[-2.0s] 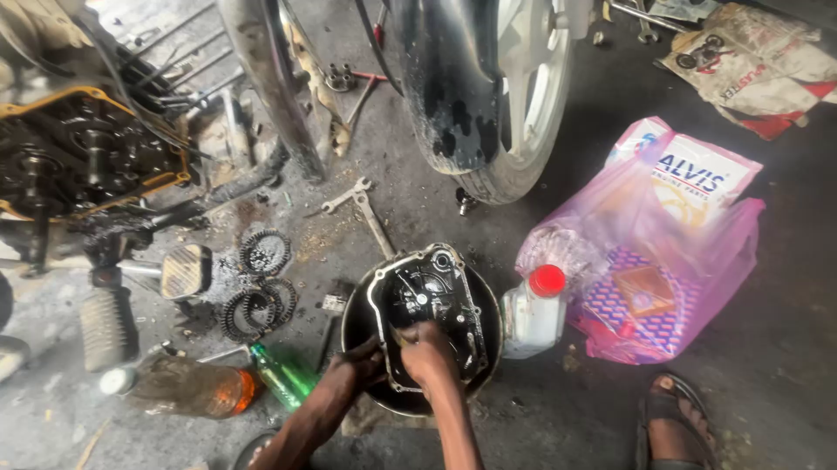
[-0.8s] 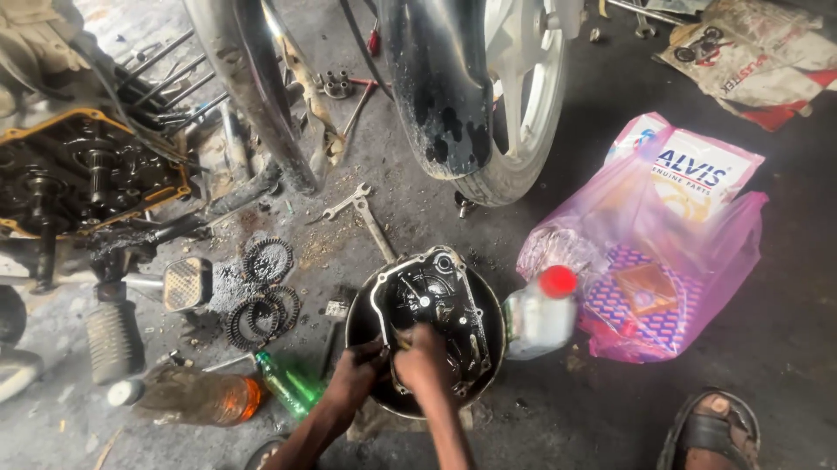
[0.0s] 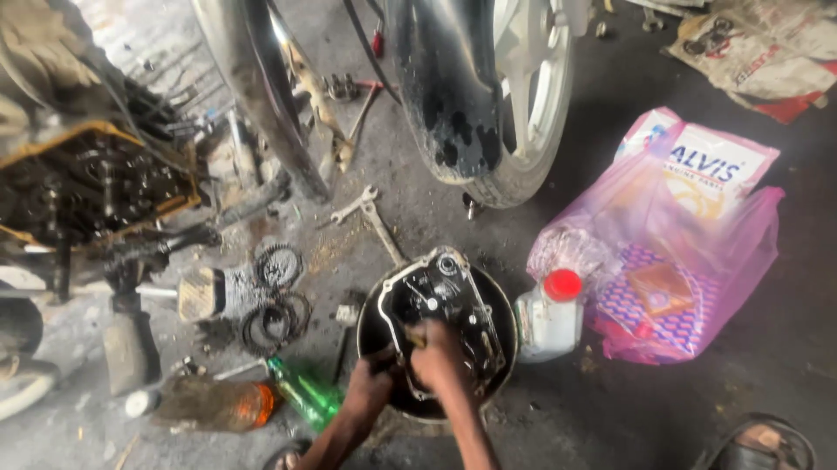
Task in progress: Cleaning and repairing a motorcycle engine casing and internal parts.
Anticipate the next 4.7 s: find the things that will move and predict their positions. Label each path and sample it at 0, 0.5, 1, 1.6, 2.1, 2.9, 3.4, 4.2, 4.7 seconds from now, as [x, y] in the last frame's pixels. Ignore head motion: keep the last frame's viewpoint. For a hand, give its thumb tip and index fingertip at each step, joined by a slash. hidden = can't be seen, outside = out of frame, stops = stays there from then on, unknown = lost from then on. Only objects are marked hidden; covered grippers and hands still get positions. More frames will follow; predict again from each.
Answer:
yellow utility knife: [416, 336] [416, 329] [405, 326] [401, 324] [417, 311] hidden hidden [404, 333] [408, 344]
left hand: [401, 362]/[409, 348] [402, 365]/[402, 352] [391, 375]/[397, 351] [386, 386]/[395, 352] [392, 385]/[400, 349] [409, 373]/[407, 363] [377, 351]/[401, 350] [406, 369]/[405, 356] [402, 371]/[404, 351]
right hand: [421, 352]/[414, 328] [421, 352]/[416, 323] [402, 351]/[399, 325] [394, 326]/[388, 315] [423, 318]/[419, 305] [407, 342]/[409, 308] [398, 348]/[407, 327] [405, 334]/[407, 323] [412, 347]/[416, 337]

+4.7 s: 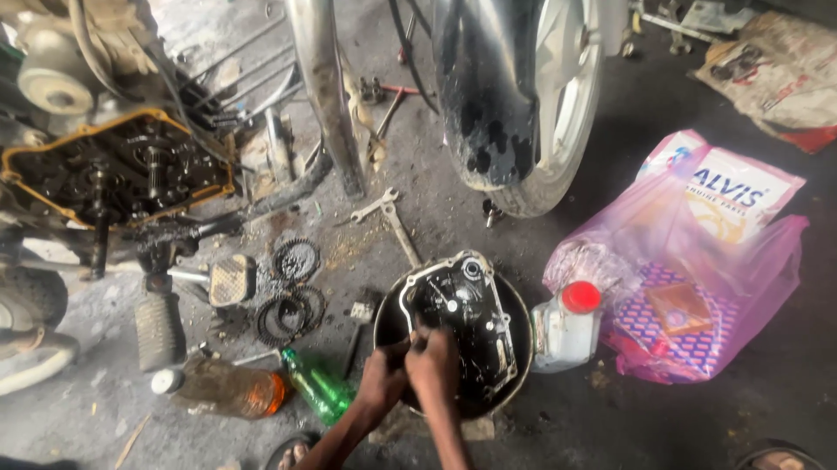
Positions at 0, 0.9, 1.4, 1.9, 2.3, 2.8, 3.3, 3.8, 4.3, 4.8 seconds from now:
left hand: [409, 365]/[411, 345] [395, 359]/[410, 336] [394, 353]/[402, 321] [389, 351]/[406, 315] [392, 356]/[412, 330] [400, 356]/[407, 324] [390, 369]/[400, 332] [392, 350]/[402, 327] [400, 363]/[401, 318] [384, 368]/[393, 323]
right hand: [420, 342]/[424, 332] [431, 357]/[420, 344] [417, 358]/[421, 325] [406, 348]/[398, 337] [412, 322]/[401, 322] [408, 333]/[400, 334] [417, 318]/[415, 318] [407, 317]/[403, 322] [415, 336]/[409, 343] [415, 327]/[413, 331]

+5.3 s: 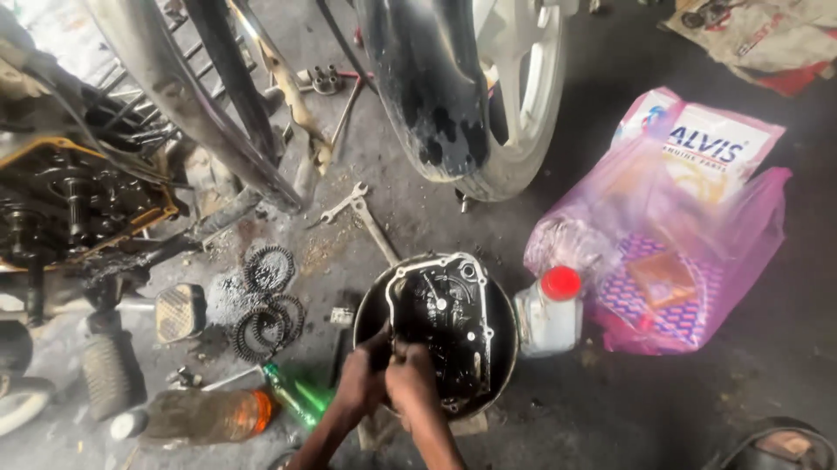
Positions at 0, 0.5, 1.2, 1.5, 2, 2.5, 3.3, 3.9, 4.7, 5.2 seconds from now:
yellow utility knife: hidden hidden hidden hidden [406, 324] [402, 314] [406, 343] [409, 363] hidden hidden
left hand: [391, 357]/[386, 318] [380, 363]/[386, 323] [386, 366]/[393, 325] [379, 371]/[392, 320] [380, 375]/[390, 335] [390, 362]/[395, 324] [384, 368]/[393, 325] [380, 363]/[393, 336] [386, 364]/[395, 345] [399, 362]/[406, 354]
right hand: [397, 363]/[393, 349] [406, 358]/[395, 350] [401, 346]/[389, 342] [404, 339]/[397, 337] [403, 321]/[396, 319] [399, 315]/[395, 301] [391, 326]/[387, 315] [415, 376]/[408, 372] [406, 358]/[398, 354] [406, 367]/[408, 354]

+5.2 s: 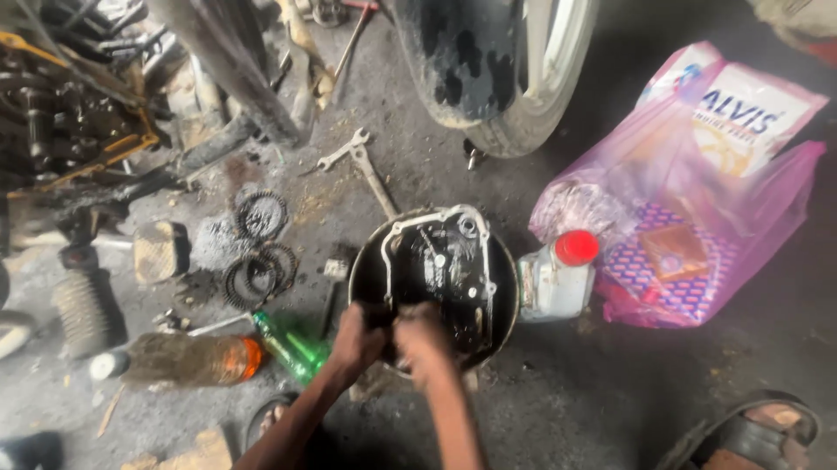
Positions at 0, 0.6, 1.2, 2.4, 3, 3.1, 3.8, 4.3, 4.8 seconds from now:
oily metal engine cover: [438, 278] [439, 279] [435, 273] [433, 273] [435, 271] [435, 274] [424, 277] [436, 274] [456, 257]
yellow utility knife: hidden hidden hidden hidden [400, 299] [404, 310] [399, 312] [398, 330] [450, 398]
left hand: [393, 326]/[400, 317] [388, 329]/[394, 320] [390, 339]/[392, 330] [392, 341]/[401, 328] [393, 333]/[397, 326] [392, 336]/[399, 325] [383, 337]/[394, 325] [415, 321]/[408, 331] [416, 263]/[404, 259]
right hand: [401, 330]/[403, 317] [398, 319]/[400, 313] [399, 302]/[390, 302] [407, 305]/[404, 297] [406, 310]/[395, 279] [405, 309]/[405, 290] [405, 322]/[399, 306] [412, 304]/[400, 273] [510, 375]/[508, 347]

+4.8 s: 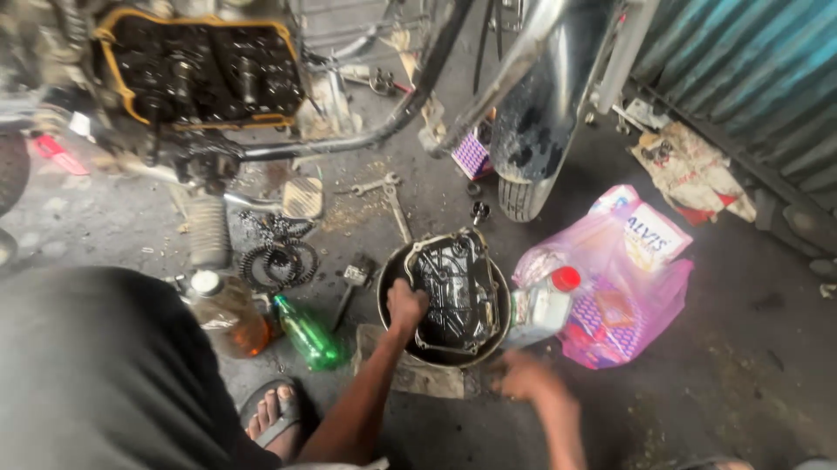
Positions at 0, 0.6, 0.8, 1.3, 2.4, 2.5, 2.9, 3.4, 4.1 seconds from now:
oily metal engine cover: [452, 292] [457, 247] [444, 225] [481, 234] [473, 229] [471, 228] [464, 248] [468, 266] [476, 287]
yellow utility knife: [492, 363] [495, 436] [495, 436] [495, 436] [495, 436] [495, 436] [495, 436] [499, 428] [514, 386]
left hand: [420, 291]/[406, 287] [434, 272]/[437, 263] [430, 251]/[438, 245] [442, 243]/[456, 232] [440, 235]/[449, 228] [442, 239]/[449, 233] [441, 264]/[443, 250] [432, 255]/[426, 225] [434, 280]/[443, 243]
right hand: [497, 386]/[494, 366] [494, 302]/[516, 285] [491, 279]/[503, 267] [502, 288]/[510, 272] [541, 337]/[538, 324] [541, 354]/[534, 346] [516, 432]/[506, 392] [518, 458]/[516, 425] [513, 408]/[518, 389]

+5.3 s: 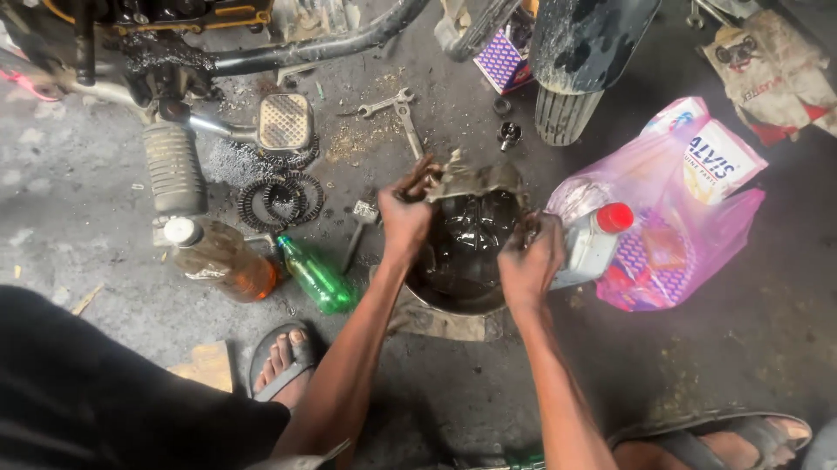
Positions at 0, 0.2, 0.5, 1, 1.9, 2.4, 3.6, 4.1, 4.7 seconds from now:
oily metal engine cover: [473, 219] [471, 222] [467, 228] [464, 211] [449, 199] [461, 203] [461, 203] [449, 197] [448, 196]
yellow utility knife: [526, 232] [515, 238] [508, 243] [463, 252] hidden hidden hidden hidden hidden
left hand: [436, 186]/[431, 155] [440, 212]/[456, 157] [442, 206]/[460, 183] [449, 202]/[457, 192] [433, 206]/[460, 169] [447, 208]/[474, 175] [444, 213]/[469, 178] [441, 214]/[463, 171] [433, 210]/[459, 164]
right hand: [525, 228]/[533, 218] [514, 242]/[520, 224] [510, 243]/[524, 230] [481, 273]/[490, 254] [432, 244]/[436, 242] [426, 250]/[429, 235] [424, 250]/[436, 242] [420, 260]/[427, 255] [421, 250]/[428, 245]

